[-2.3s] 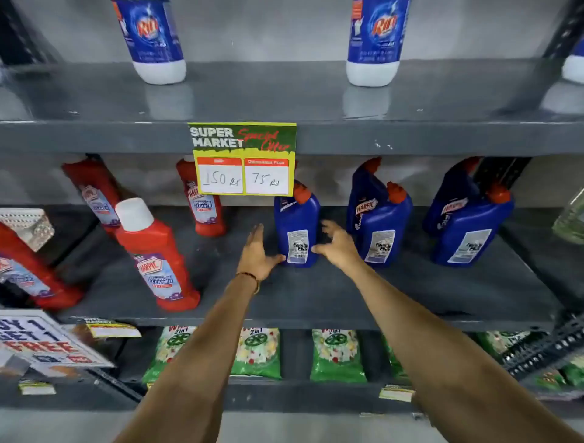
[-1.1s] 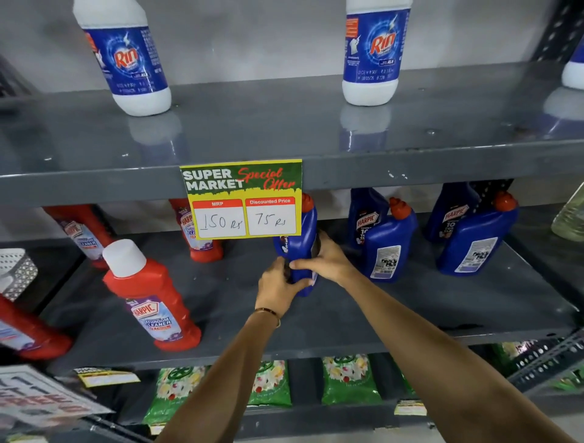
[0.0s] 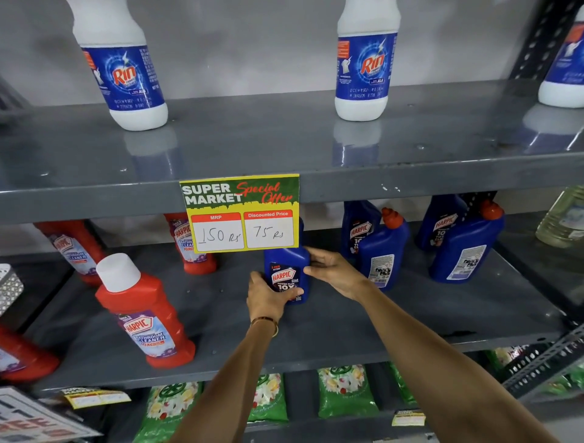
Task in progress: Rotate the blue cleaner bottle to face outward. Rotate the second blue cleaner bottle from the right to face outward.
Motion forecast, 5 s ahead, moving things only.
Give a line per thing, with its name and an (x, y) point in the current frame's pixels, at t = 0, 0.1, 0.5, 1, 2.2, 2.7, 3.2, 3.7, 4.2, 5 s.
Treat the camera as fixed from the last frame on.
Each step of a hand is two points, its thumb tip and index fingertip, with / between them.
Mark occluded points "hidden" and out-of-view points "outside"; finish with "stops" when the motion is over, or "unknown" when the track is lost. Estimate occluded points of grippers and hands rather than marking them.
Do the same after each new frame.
blue Harpic cleaner bottle: (381, 253) (381, 253) (381, 253) (381, 253) (383, 244) (398, 251) (389, 250) (382, 253) (378, 258) (374, 258)
left hand: (303, 290)/(270, 279) (303, 291)/(270, 282) (302, 290)/(270, 284) (318, 300)/(301, 296) (391, 276)/(365, 269) (385, 292)/(375, 278) (398, 287)/(373, 272) (384, 291)/(359, 273) (378, 292)/(356, 279) (448, 293)/(418, 280)
right hand: (303, 272)/(298, 250) (303, 273)/(297, 251) (304, 274)/(299, 253) (353, 286)/(354, 279) (391, 265)/(389, 243) (397, 269)/(386, 252) (399, 266)/(387, 248) (398, 269)/(387, 246) (398, 275)/(387, 251) (472, 280)/(483, 269)

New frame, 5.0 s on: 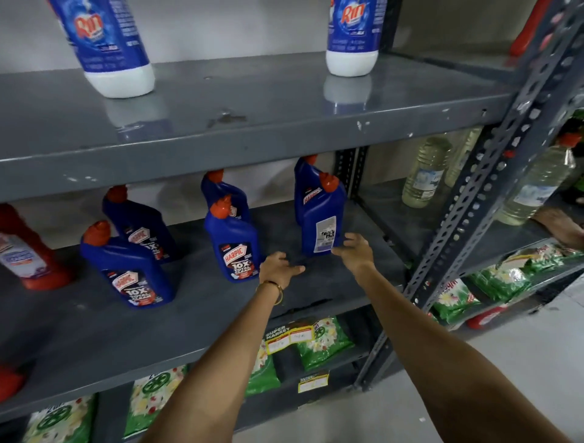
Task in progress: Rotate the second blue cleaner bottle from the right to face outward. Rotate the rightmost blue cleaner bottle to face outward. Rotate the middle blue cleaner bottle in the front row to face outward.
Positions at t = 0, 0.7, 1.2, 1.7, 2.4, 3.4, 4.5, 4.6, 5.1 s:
blue Harpic cleaner bottle: (322, 219) (321, 213) (336, 211) (343, 213) (327, 215) (328, 220) (351, 250) stops
left hand: (306, 267)/(286, 257) (330, 245)/(307, 234) (332, 245)/(320, 237) (335, 250)/(336, 240) (338, 244)/(314, 239) (329, 249)/(315, 246) (349, 283)/(331, 283) (349, 284)/(332, 284) (351, 287)/(333, 286)
right hand: (330, 250)/(344, 238) (333, 229)/(329, 211) (326, 229)/(327, 212) (346, 220)/(333, 211) (348, 224)/(340, 210) (344, 245)/(344, 236) (365, 276)/(365, 265) stops

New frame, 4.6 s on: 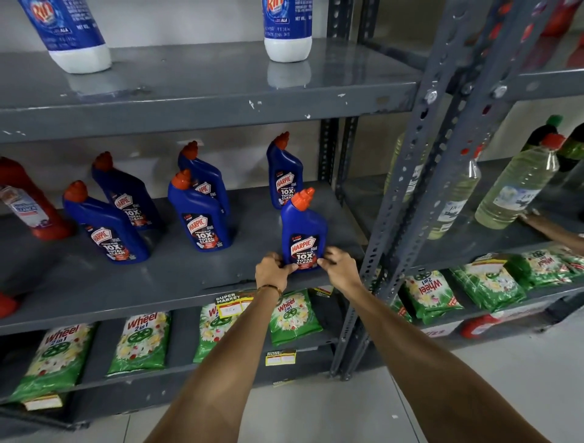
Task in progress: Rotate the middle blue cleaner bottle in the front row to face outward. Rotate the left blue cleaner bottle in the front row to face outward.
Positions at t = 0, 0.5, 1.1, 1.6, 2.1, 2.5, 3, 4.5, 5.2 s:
blue Harpic cleaner bottle: (199, 216) (199, 216) (199, 216) (199, 216) (199, 215) (198, 218) (194, 238) (190, 250) (190, 250)
left hand: (298, 264)/(284, 264) (298, 268)/(285, 265) (224, 274)/(212, 272) (184, 266)/(173, 261) (200, 247)/(197, 242) (198, 249)/(195, 243) (194, 268)/(189, 264) (118, 298)/(119, 286) (92, 264)/(89, 256)
right hand: (318, 260)/(321, 250) (318, 261)/(322, 253) (298, 278)/(311, 275) (230, 266)/(247, 255) (219, 244)/(234, 229) (221, 243)/(226, 233) (218, 263)/(224, 253) (193, 300)/(213, 289) (128, 259)/(155, 243)

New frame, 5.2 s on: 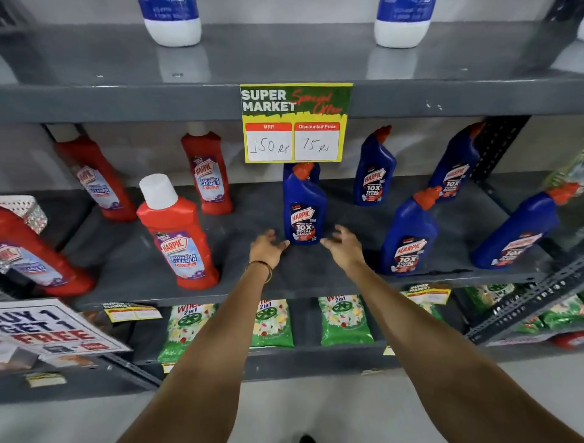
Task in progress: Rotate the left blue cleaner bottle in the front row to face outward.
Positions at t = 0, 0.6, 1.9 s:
blue Harpic cleaner bottle: (304, 208) (305, 210) (311, 241)
left hand: (288, 241)/(272, 232) (297, 241)/(287, 229) (301, 269)/(288, 262)
right hand: (321, 239)/(335, 226) (317, 232)/(321, 224) (323, 265)/(326, 256)

